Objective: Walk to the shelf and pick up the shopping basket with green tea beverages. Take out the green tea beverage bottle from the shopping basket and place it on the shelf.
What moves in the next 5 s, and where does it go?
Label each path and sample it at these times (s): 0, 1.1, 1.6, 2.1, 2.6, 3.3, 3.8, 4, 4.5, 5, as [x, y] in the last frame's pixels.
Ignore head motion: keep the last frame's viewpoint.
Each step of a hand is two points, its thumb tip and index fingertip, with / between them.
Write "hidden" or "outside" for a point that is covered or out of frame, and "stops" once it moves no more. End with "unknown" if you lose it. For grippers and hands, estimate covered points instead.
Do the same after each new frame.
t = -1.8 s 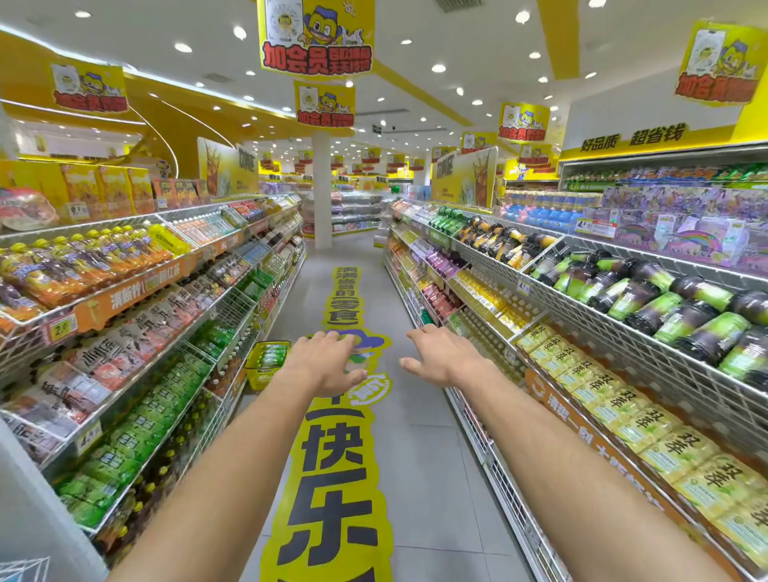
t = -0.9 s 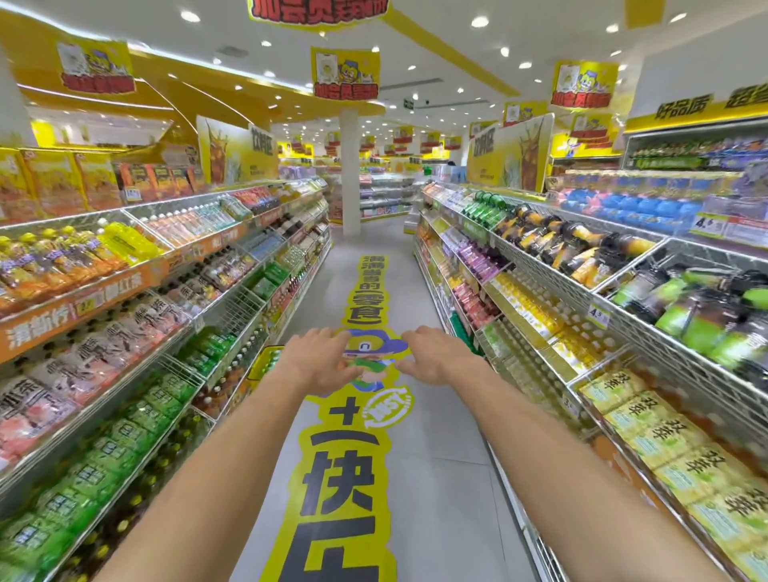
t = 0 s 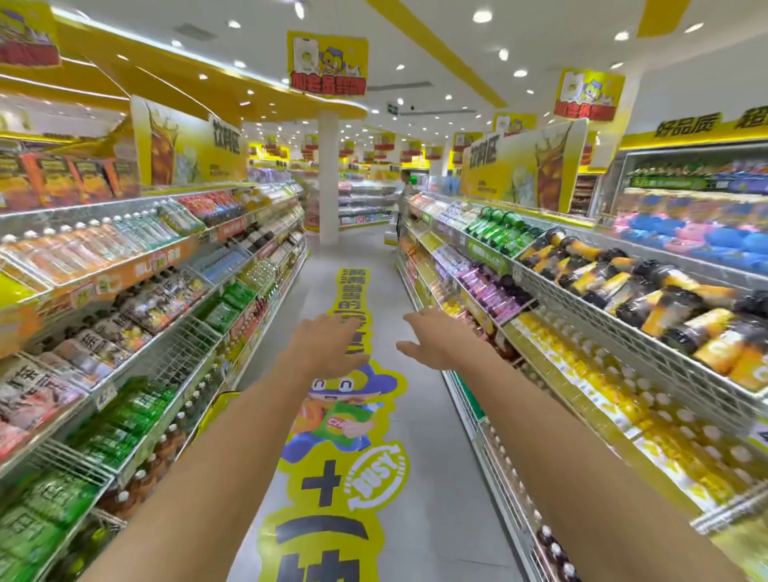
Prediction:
left hand: [367, 357]/[353, 327] [351, 258]/[343, 248] [342, 247]/[335, 239] [320, 237]/[313, 233] [266, 246]/[253, 246] [224, 288]/[206, 292] [235, 339]/[220, 347] [235, 362]/[223, 371] [230, 419]/[219, 430] [229, 426]/[220, 438]
right hand: [399, 343]/[412, 322] [363, 257]/[368, 251] [351, 244]/[355, 240] [325, 233]/[326, 229] [274, 243]/[270, 240] [219, 285]/[207, 286] [240, 336]/[236, 338] [241, 357]/[239, 358] [236, 404]/[234, 401] [236, 408]/[234, 402]

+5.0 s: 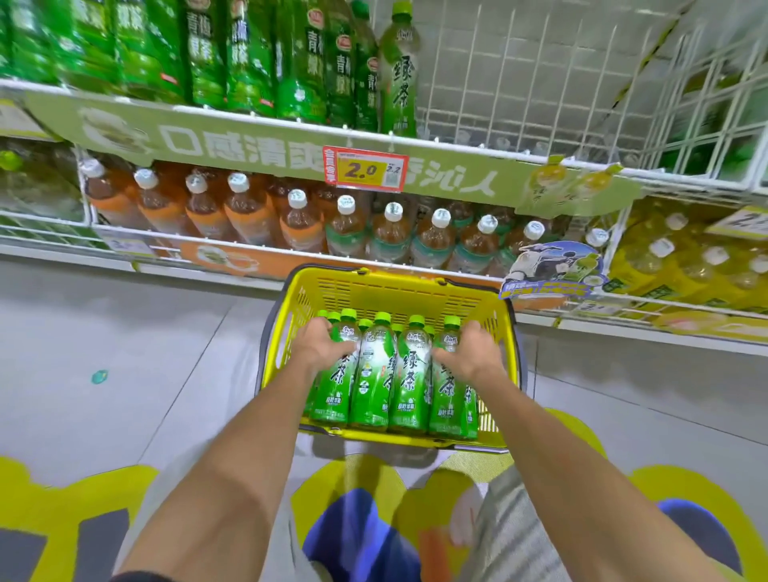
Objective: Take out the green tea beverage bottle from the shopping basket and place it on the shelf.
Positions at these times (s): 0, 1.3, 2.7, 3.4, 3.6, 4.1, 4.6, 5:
green tea bottle: [338, 372] [489, 37] [451, 63] [437, 60] [449, 67] [442, 86] [444, 86] [445, 96]
green tea bottle: [448, 382] [556, 52] [486, 93] [469, 88] [485, 91] [479, 101] [482, 97] [487, 96]
left hand: [356, 344]/[329, 330] [516, 16]/outside [469, 50]/[450, 24] [453, 47]/[432, 22] [464, 56]/[442, 25] [456, 67]/[450, 12] [454, 68]/[454, 12] [457, 70]/[464, 10]
right hand: [430, 350]/[464, 337] outside [474, 67]/[497, 46] [457, 58]/[471, 46] [472, 61]/[488, 44] [467, 71]/[489, 48] [468, 64]/[488, 52] [476, 62]/[493, 58]

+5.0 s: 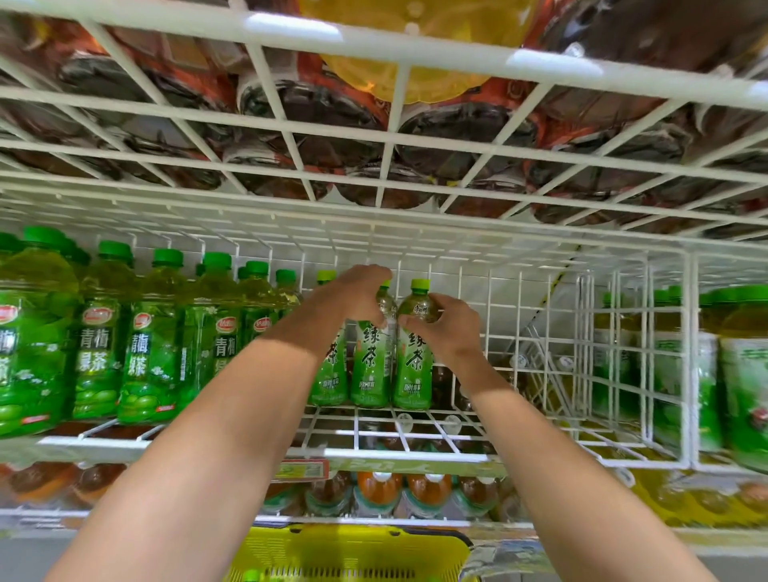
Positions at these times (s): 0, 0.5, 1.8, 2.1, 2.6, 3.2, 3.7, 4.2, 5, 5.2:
green tea bottle: outside outside outside outside outside outside outside [474, 413] [466, 348] [459, 348]
green tea bottle: outside outside outside outside outside outside outside [547, 404] [508, 350] [500, 349]
left hand: [382, 326]/[385, 268] [388, 324]/[380, 268] outside/[290, 529] outside outside outside outside/[304, 547] [492, 347]/[452, 302] [477, 332]/[469, 281] [468, 327]/[458, 275]
right hand: [400, 318]/[416, 308] [393, 323]/[411, 315] outside/[394, 515] outside outside outside outside/[398, 524] [526, 363]/[555, 291] [497, 336]/[507, 306] [492, 333]/[502, 300]

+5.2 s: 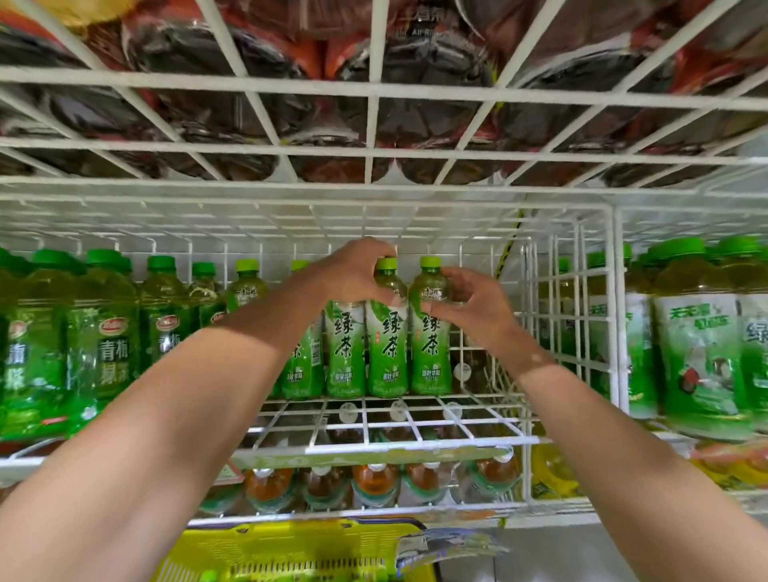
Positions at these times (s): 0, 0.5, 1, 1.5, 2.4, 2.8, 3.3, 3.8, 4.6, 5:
left hand: [398, 308]/[391, 254] [398, 305]/[393, 261] [397, 304]/[388, 255] [389, 296]/[372, 275] outside/[33, 506] outside outside outside outside outside
right hand: [424, 311]/[435, 276] [419, 310]/[433, 279] [419, 313]/[431, 282] [409, 300]/[430, 274] outside/[138, 444] outside/[243, 560] outside outside outside outside

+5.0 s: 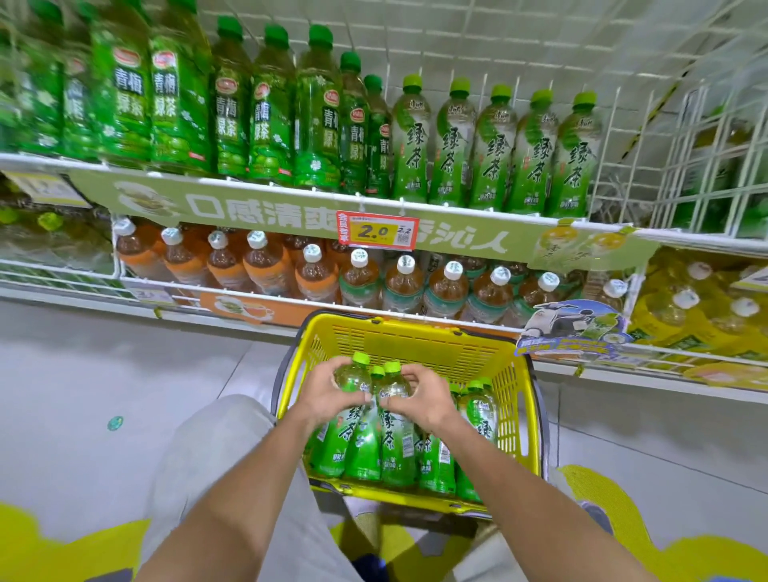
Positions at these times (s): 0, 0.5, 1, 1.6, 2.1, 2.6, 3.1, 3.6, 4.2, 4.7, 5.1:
green tea bottle: [342, 414] [474, 299] [755, 111] [664, 134] [658, 140] [638, 157] [630, 163] [624, 168] [617, 162] stops
green tea bottle: [397, 426] [540, 302] outside [720, 139] [710, 149] [684, 160] [666, 171] stops
left hand: [370, 401]/[349, 365] [496, 274]/[456, 218] outside/[713, 50] [666, 130]/[654, 98] [653, 141]/[651, 107] [638, 141]/[627, 114] [638, 148]/[633, 119] [637, 154]/[634, 124] [654, 115]/[644, 101] [629, 60]/[569, 49] [447, 85]/[393, 87]
right hand: [378, 402]/[403, 370] [525, 277]/[539, 225] outside [705, 135]/[703, 98] [694, 147]/[670, 116] [667, 141]/[647, 101] [647, 143]/[650, 106] [647, 141]/[653, 100] [647, 118]/[657, 94] [680, 86]/[691, 73] [518, 107]/[547, 79]

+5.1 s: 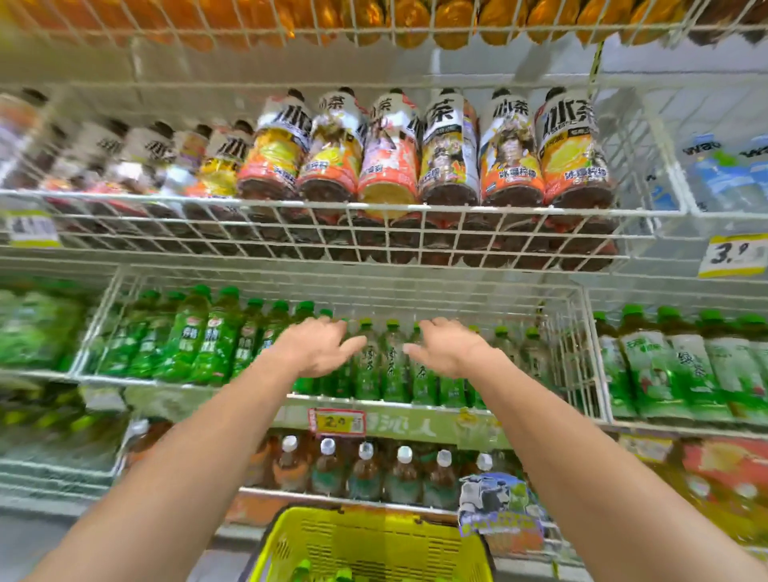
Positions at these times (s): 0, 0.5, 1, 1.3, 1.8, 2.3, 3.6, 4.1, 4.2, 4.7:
green tea bottle: hidden outside outside outside outside outside [345, 407] [339, 330] [340, 334] [342, 341]
green tea bottle: hidden outside outside outside outside outside [381, 416] [371, 331] [371, 336] [365, 336]
left hand: [363, 338]/[340, 335] [313, 397]/[288, 392] [358, 513]/[338, 506] outside outside outside [363, 384]/[344, 348] [363, 328]/[353, 307] [363, 332]/[354, 315] [362, 333]/[348, 308]
right hand: [405, 345]/[426, 328] [331, 410]/[352, 383] [381, 533]/[398, 509] outside outside outside [381, 398]/[406, 366] [370, 330]/[389, 314] [373, 340]/[389, 321] [369, 338]/[387, 319]

